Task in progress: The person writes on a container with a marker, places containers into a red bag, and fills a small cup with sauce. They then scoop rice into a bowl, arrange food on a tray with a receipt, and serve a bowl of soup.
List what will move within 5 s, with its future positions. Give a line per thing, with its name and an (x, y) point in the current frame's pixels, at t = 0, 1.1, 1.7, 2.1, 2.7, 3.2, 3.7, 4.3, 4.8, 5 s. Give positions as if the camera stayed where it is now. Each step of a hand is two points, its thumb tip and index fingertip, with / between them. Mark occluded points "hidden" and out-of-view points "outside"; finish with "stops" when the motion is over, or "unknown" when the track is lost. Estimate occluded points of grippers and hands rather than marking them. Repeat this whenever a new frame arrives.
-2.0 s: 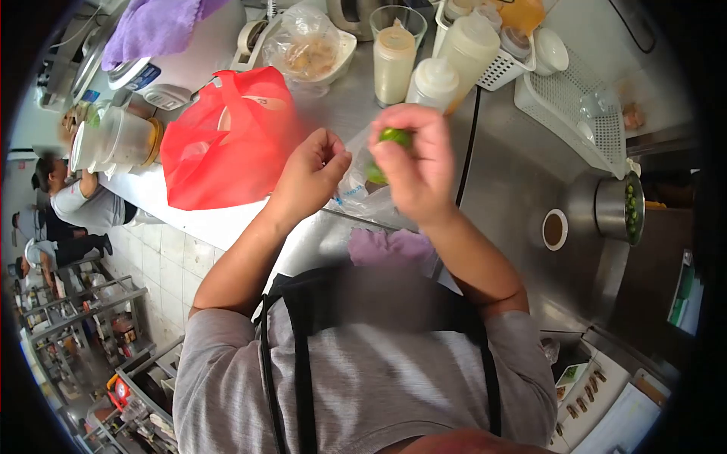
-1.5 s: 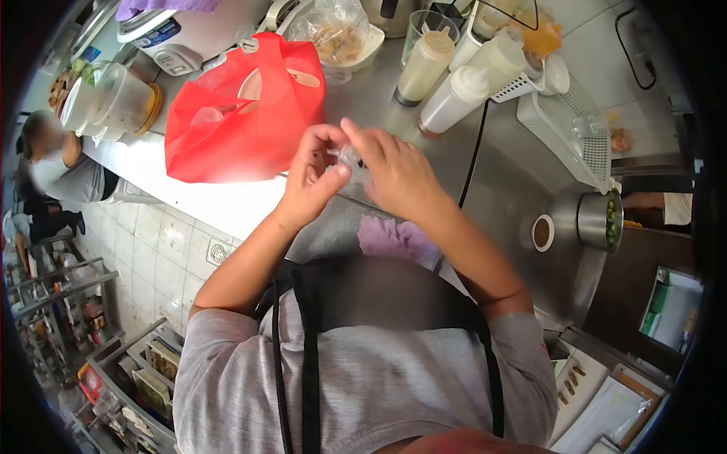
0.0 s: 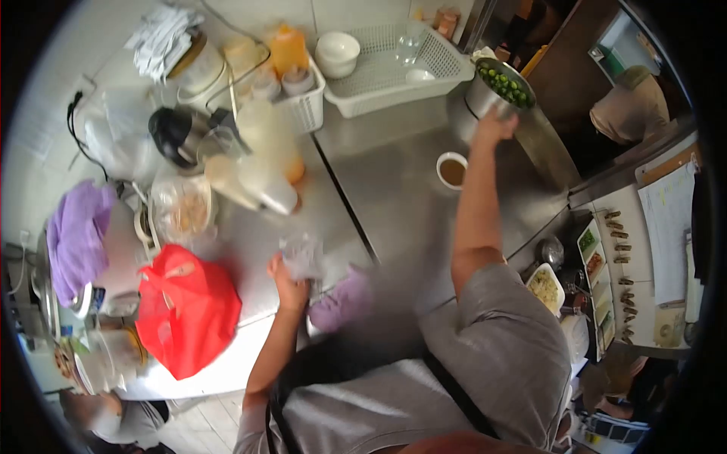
small clear plastic bag: (301, 255) (258, 316) (174, 321) (156, 375) (166, 391) (196, 411) (183, 410) (140, 374) (145, 300) (160, 322)
left hand: (303, 269)/(304, 255) (274, 326)/(261, 310) (170, 313)/(168, 318) (156, 354)/(157, 351) (161, 365)/(158, 364) (191, 379)/(185, 378) (178, 390)/(172, 390) (150, 343)/(146, 347) (164, 290)/(157, 290) (183, 314)/(174, 308)
right hand: (489, 103)/(507, 114) (284, 279)/(281, 274) (191, 313)/(189, 311) (154, 342)/(164, 349) (164, 365)/(164, 360) (194, 387)/(187, 385) (174, 373)/(170, 369) (127, 349)/(124, 334) (159, 294)/(156, 284) (156, 291)/(155, 290)

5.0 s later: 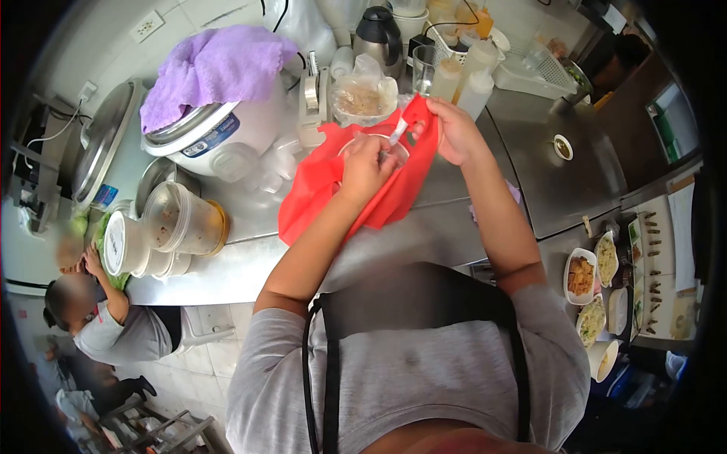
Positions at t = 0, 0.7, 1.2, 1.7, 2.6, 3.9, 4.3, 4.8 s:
small clear plastic bag: (395, 138) (393, 137) (569, 143) stops
red tote bag: (361, 182) (369, 184) (371, 181) (530, 153) (626, 128) (526, 146) (538, 157) (520, 155)
left hand: (391, 156)/(386, 145) (384, 174)/(392, 147) (288, 189)/(291, 177) (490, 77)/(494, 62) (597, 69)/(598, 61) unknown
right hand: (428, 102)/(422, 102) (391, 85)/(397, 76) (450, 98)/(443, 82) (616, 106)/(616, 94) (670, 132)/(671, 125) (597, 127)/(597, 120) (592, 116)/(591, 110) (599, 125)/(598, 119)

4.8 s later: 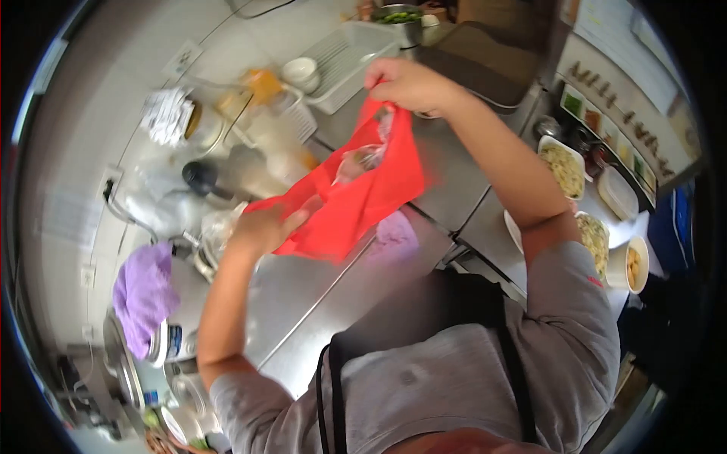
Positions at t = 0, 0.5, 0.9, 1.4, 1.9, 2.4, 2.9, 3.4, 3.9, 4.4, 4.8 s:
red tote bag: (352, 199) (390, 123) (489, 30) (488, 43) stops
printed order ticket: outside outside outside outside outside outside (166, 125) (42, 99) hidden hidden hidden
printed order ticket: hidden hidden hidden hidden hidden hidden (104, 180) (126, 369) outside outside outside
left hand: (304, 217)/(288, 215) (265, 93)/(268, 87) outside outside outside outside (97, 199)/(111, 160) (130, 380)/(128, 360) outside outside outside
right hand: (376, 97)/(371, 92) outside outside (520, 13)/(519, 10) outside outside (148, 109)/(142, 107) unknown

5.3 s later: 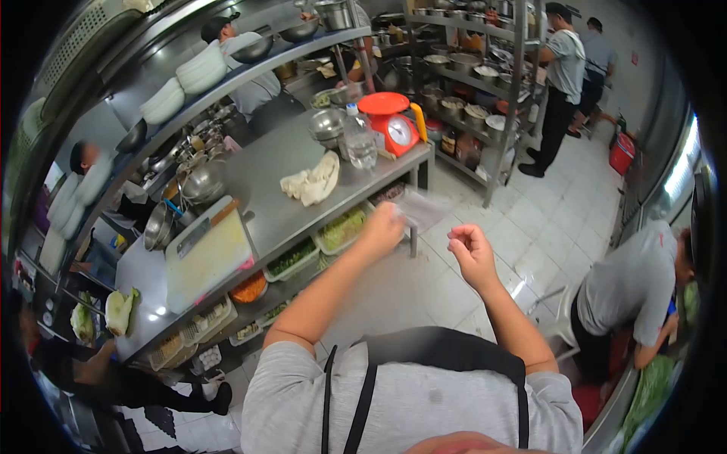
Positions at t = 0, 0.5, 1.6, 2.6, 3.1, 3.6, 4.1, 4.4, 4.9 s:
printed order ticket: (418, 209) outside hidden hidden hidden hidden hidden hidden hidden
left hand: (401, 218)/(402, 213) (242, 5)/(243, 7) (537, 337)/(525, 342) unknown
right hand: (452, 244)/(453, 238) (464, 286)/(469, 282) outside outside unknown

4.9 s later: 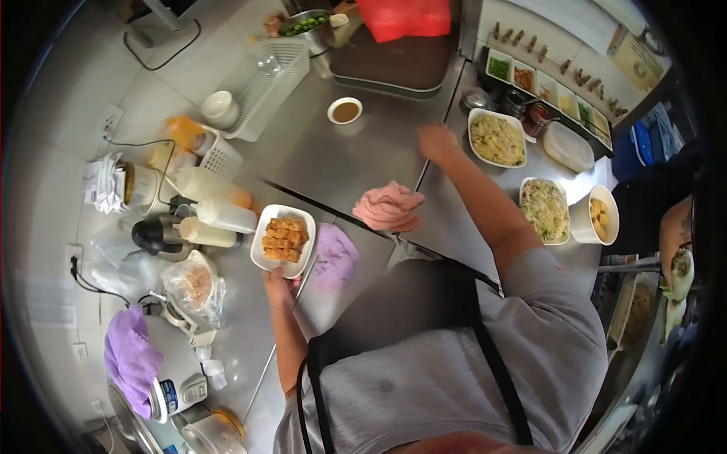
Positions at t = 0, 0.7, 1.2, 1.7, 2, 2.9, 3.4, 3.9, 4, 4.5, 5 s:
wooden clothespin: (427, 138) (550, 86) (562, 64) (554, 53) (565, 63) hidden hidden hidden hidden hidden hidden
white bowl of fried rice: (545, 210) (545, 210) (545, 210) (545, 210) (545, 210) (539, 216) (507, 212) (330, 315) (305, 332) (260, 332) (261, 327)
left hand: (281, 268)/(276, 258) (277, 267)/(274, 262) (275, 268)/(274, 264) (273, 270)/(270, 266) (274, 268)/(271, 265) (274, 264)/(275, 261) (272, 263)/(270, 256) (195, 388)/(187, 377) (169, 421)/(164, 415) (188, 428)/(189, 431) (183, 430)/(185, 433)
right hand: (422, 143)/(422, 139) (550, 82)/(548, 85) (562, 70)/(561, 68) (556, 58)/(555, 58) (540, 97)/(540, 100) (559, 193)/(546, 191) (526, 194)/(514, 196) (353, 313)/(338, 309) (323, 333)/(310, 328) (276, 340)/(271, 332) (272, 323)/(274, 316)

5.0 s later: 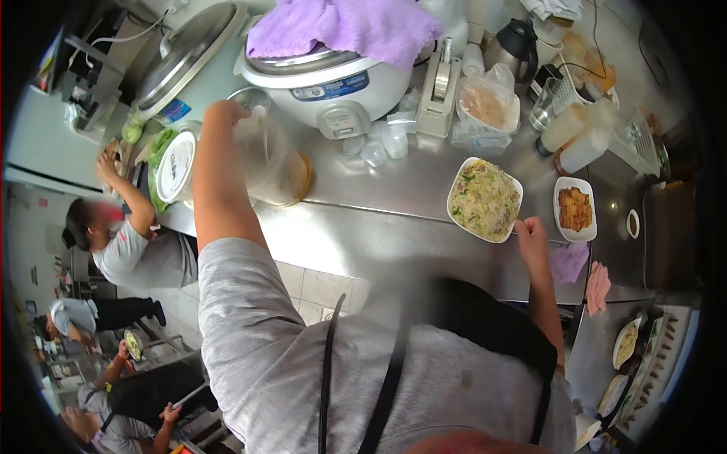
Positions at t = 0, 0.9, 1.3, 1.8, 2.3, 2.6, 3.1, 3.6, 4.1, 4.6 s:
white bowl of fried rice: (485, 200) (484, 198) (484, 198) (484, 198) (485, 199) (489, 200) (488, 206) (477, 205) (466, 225) (461, 228)
white rice paddle: hidden (228, 102) (270, 106) (539, 172) (504, 192) (505, 179) (516, 189) (510, 187) (475, 211) (473, 210)
left hand: (246, 118)/(237, 121) (208, 91)/(213, 108) (283, 197)/(303, 177) (454, 222)/(456, 230) (454, 206)/(456, 202) (460, 208)/(462, 203) (459, 219)/(458, 214) (466, 167)/(471, 167) (439, 243)/(429, 210) (446, 237)/(420, 210)
right hand: (519, 223)/(521, 221) (508, 214)/(508, 210) (498, 213)/(492, 204) (550, 207)/(548, 184) (528, 221)/(522, 201) (521, 201)/(516, 183) (532, 215)/(527, 200) (523, 215)/(520, 196) (509, 236)/(496, 214) (503, 234)/(488, 210)

